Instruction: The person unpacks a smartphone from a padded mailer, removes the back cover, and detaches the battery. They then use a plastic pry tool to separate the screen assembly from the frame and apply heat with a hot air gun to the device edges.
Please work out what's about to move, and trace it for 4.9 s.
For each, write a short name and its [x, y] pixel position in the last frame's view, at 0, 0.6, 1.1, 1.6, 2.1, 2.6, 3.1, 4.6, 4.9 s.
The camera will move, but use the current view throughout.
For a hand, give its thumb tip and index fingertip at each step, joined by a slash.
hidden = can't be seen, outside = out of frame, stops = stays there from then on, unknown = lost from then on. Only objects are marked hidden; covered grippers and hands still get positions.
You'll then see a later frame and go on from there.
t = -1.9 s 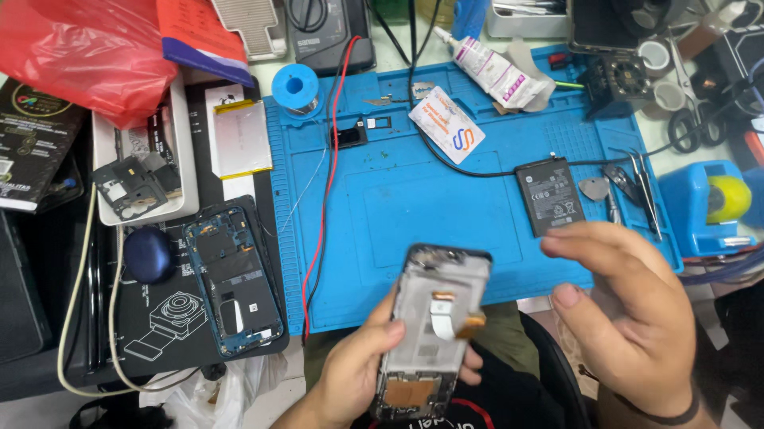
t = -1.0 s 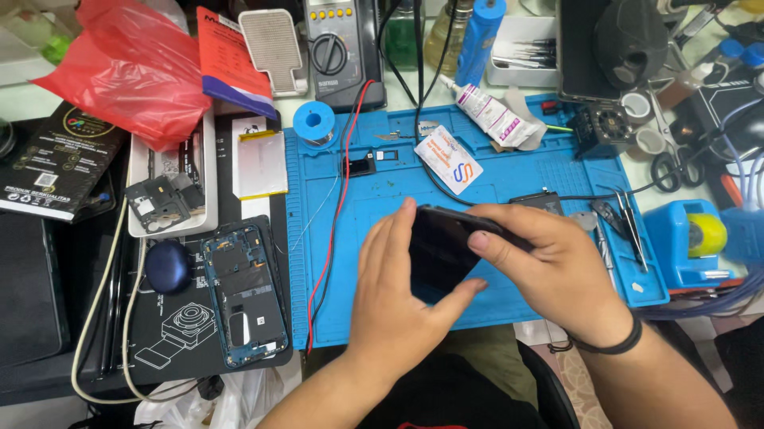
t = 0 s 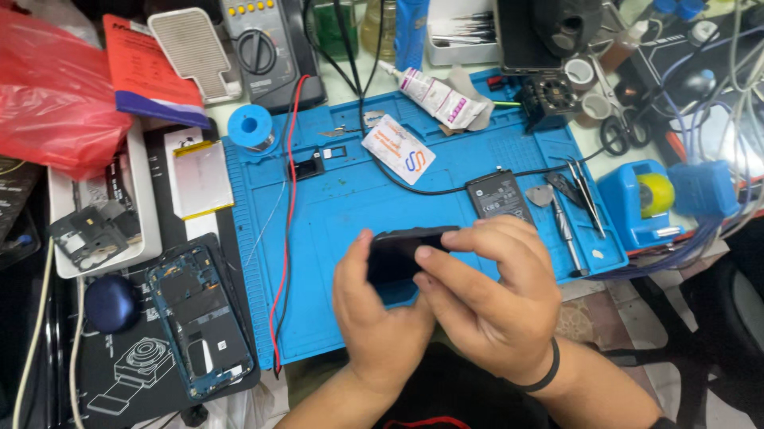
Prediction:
phone mid-frame with circuit board: [403, 245] [352, 246] [351, 267] [388, 234] [416, 228] [424, 230] [423, 230] hidden [408, 291]
phone screen panel with orange flex cable: [399, 260] [353, 268] [352, 282] [384, 246] hidden hidden hidden hidden hidden
thin curvy metal pry sheet: [470, 98] [470, 98] [470, 98] [523, 43] [382, 291] [389, 288] [393, 291] [364, 253] [450, 269]
left hand: [437, 274]/[364, 236] [405, 267]/[305, 230] [403, 281]/[302, 256] [422, 259]/[334, 210] [427, 266]/[380, 216] [432, 275]/[394, 223] [438, 278]/[396, 226] [456, 279]/[369, 280] [463, 297]/[376, 302]
right hand: [425, 275]/[434, 256] [541, 204]/[544, 190] [501, 114]/[504, 101] [528, 82]/[542, 84] [444, 262]/[429, 242] [438, 253]/[432, 236] [437, 253]/[434, 232] [420, 286]/[438, 264] [460, 304]/[463, 279]

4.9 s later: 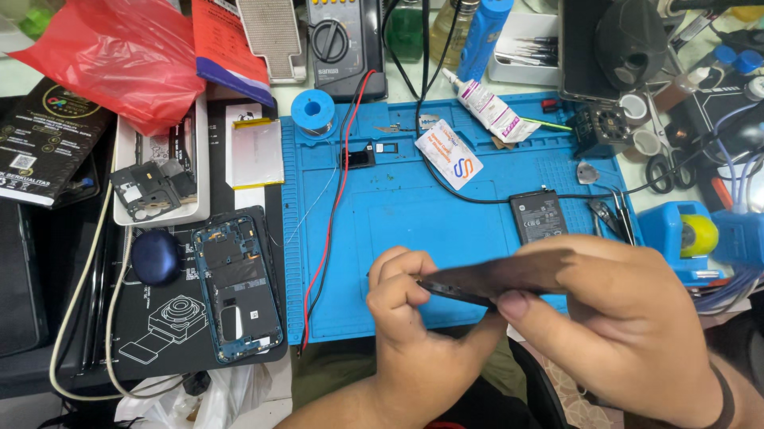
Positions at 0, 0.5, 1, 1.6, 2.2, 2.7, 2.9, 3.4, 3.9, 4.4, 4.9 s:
phone mid-frame with circuit board: [451, 291] [462, 304] [470, 305] [457, 275] [435, 262] [411, 249] [406, 246] [413, 241] [412, 236] [417, 236] [412, 242]
phone screen panel with orange flex cable: hidden hidden hidden hidden [432, 274] [411, 266] [405, 263] [408, 262] [402, 255] [402, 256] [406, 265]
thin curvy metal pry sheet: [501, 274] [481, 348] [455, 364] [456, 293] [434, 212] [387, 220] [398, 225] [473, 250] [470, 258] [469, 266] [474, 285]
left hand: [501, 305]/[423, 294] [510, 326]/[434, 304] [486, 306]/[433, 303] [503, 311]/[436, 274] [493, 295]/[410, 239] [477, 285]/[396, 231] [459, 272]/[374, 230] [445, 278]/[385, 221] [413, 261]/[378, 220] [422, 257]/[382, 217] [476, 261]/[380, 215]
right hand: [504, 310]/[510, 287] [521, 349]/[512, 311] [514, 352]/[502, 320] [501, 313]/[485, 283] [468, 264]/[478, 237] [442, 253]/[442, 237] [451, 263]/[452, 244] [464, 271]/[480, 246] [447, 276]/[452, 262] [444, 281]/[450, 269] [455, 292]/[452, 283]

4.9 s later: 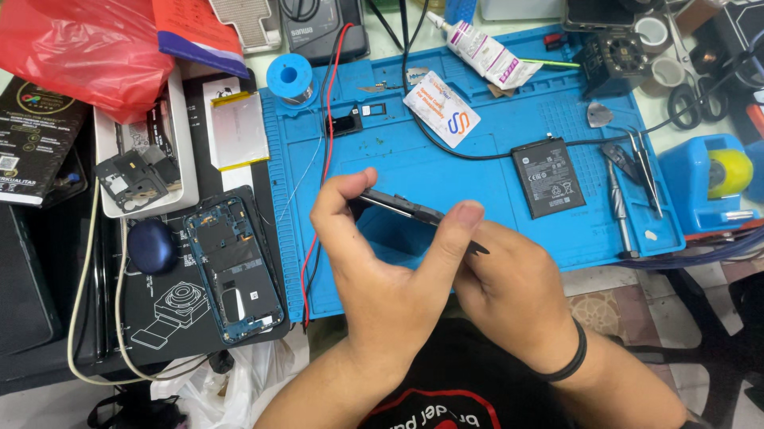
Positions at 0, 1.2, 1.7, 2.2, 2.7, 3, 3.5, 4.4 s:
phone mid-frame with circuit board: [401, 206] [410, 201] [386, 196] [398, 207] [400, 213] [401, 202] [400, 212] [398, 216]
phone screen panel with orange flex cable: [396, 231] [395, 224] [374, 217] [381, 227] [381, 232] [382, 219] [380, 227] [390, 243]
thin curvy metal pry sheet: [475, 247] [457, 235] [472, 241] [462, 241] [456, 253] [457, 236] [475, 247] [444, 252]
left hand: [471, 220]/[365, 181] [441, 216]/[415, 185] [441, 228]/[424, 201] [435, 234]/[414, 211] [427, 243]/[407, 219] [432, 225]/[410, 210] [425, 234]/[407, 220] [426, 247]/[401, 222]
right hand: [457, 256]/[452, 247] [437, 248]/[438, 232] [441, 247]/[441, 230] [434, 251]/[436, 223] [441, 257]/[438, 230] [443, 251]/[438, 224] [448, 250]/[443, 236] [438, 261]/[435, 235]

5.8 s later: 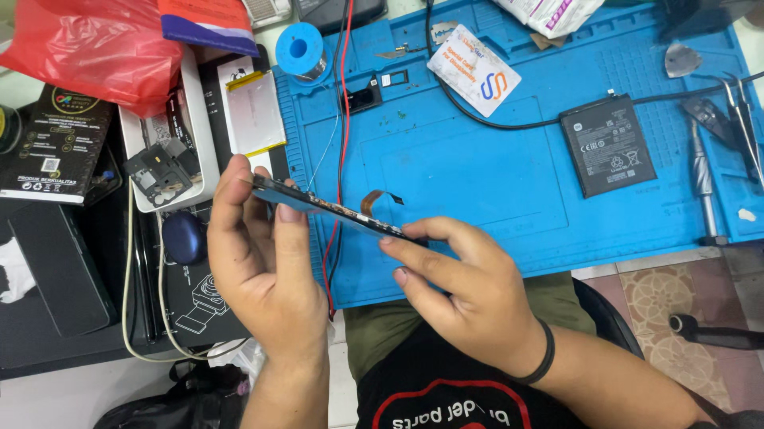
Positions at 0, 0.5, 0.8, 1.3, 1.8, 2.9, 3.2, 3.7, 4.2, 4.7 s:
phone mid-frame with circuit board: [334, 210] [333, 215] [332, 225] [323, 230] [320, 228] [344, 223] [402, 232] [419, 209] [427, 209] [427, 197]
phone screen panel with orange flex cable: [330, 216] [328, 221] [329, 235] [320, 242] [318, 240] [342, 232] [402, 253] [421, 240] [434, 246] [432, 234]
thin curvy metal pry sheet: [340, 222] [324, 224] [320, 239] [314, 248] [308, 242] [331, 231] [471, 254] [487, 243] [513, 261] [498, 248]
left hand: [290, 209]/[249, 183] [285, 221]/[244, 196] [287, 238]/[247, 212] [283, 248]/[243, 226] [275, 236]/[236, 217] [308, 235]/[261, 210] [445, 269]/[403, 235] [484, 256]/[438, 207] [498, 234]/[439, 212] [488, 215]/[442, 188]
right hand: [401, 274]/[390, 243] [395, 275]/[384, 243] [393, 282]/[383, 246] [397, 277]/[387, 248] [414, 269]/[402, 246] [402, 267]/[407, 211] [467, 256]/[467, 232] [480, 255]/[480, 230] [475, 254]/[484, 242] [470, 257]/[474, 237]

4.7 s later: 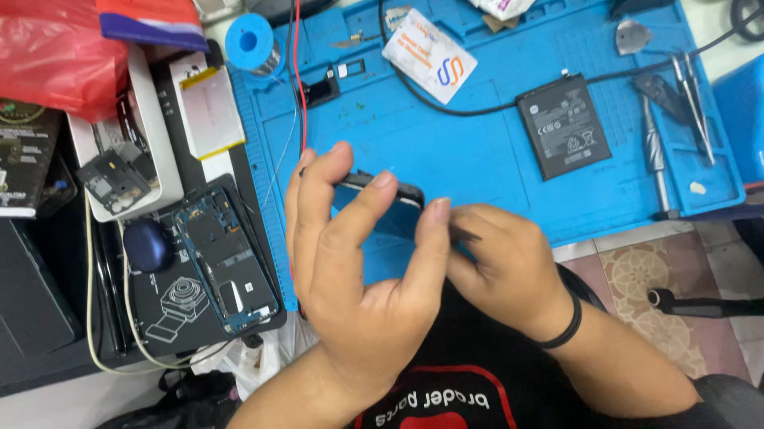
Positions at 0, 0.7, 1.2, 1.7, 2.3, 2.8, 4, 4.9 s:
phone mid-frame with circuit board: [375, 187] [356, 222] [356, 228] [327, 232] [305, 278] [263, 239] [312, 242] [348, 224]
phone screen panel with orange flex cable: [382, 224] [353, 241] [339, 245] [282, 249] [221, 292] hidden [299, 281] [308, 244]
thin curvy metal pry sheet: [463, 235] [466, 240] [469, 179] [463, 176] stops
left hand: [441, 202]/[385, 177] [398, 247]/[355, 240] [386, 259]/[333, 262] [336, 279]/[257, 225] [240, 356]/[244, 211] [138, 271]/[226, 182] [218, 257]/[293, 186] [394, 284]/[349, 195]
right hand: [439, 245]/[441, 225] [440, 251]/[444, 237] [469, 222]/[489, 195] [391, 289]/[366, 203] [359, 325]/[351, 215] [367, 320]/[370, 248] [363, 323]/[385, 242] [415, 303]/[395, 232]

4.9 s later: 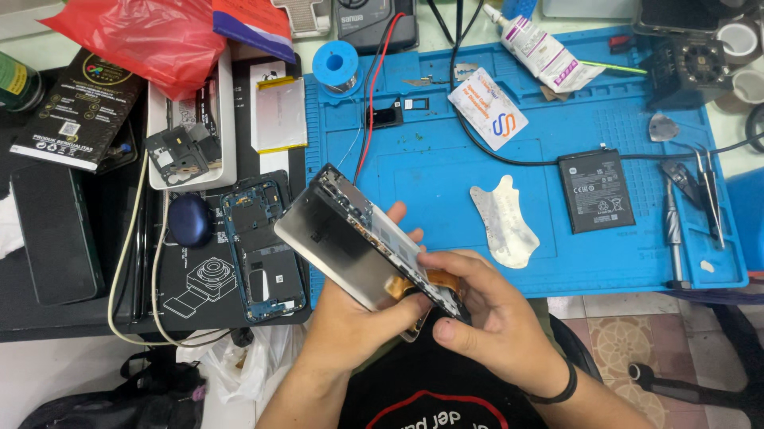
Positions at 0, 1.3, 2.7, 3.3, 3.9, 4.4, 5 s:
phone mid-frame with circuit board: [388, 241] [404, 233] [452, 210] [456, 226] [460, 225] [424, 232] [424, 233]
phone screen panel with orange flex cable: [346, 253] [357, 250] [364, 259] [308, 263] [164, 137] stops
left hand: [421, 305]/[392, 214] [410, 279]/[398, 228] [388, 280]/[387, 251] [320, 269]/[324, 230] [178, 130]/[151, 116] [178, 133]/[115, 103] [122, 160]/[116, 152]
right hand: [442, 326]/[428, 257] [459, 308]/[449, 268] [481, 274]/[460, 240] [486, 261]/[475, 233] [485, 263]/[498, 219] [441, 301]/[476, 221] [496, 250]/[516, 191]

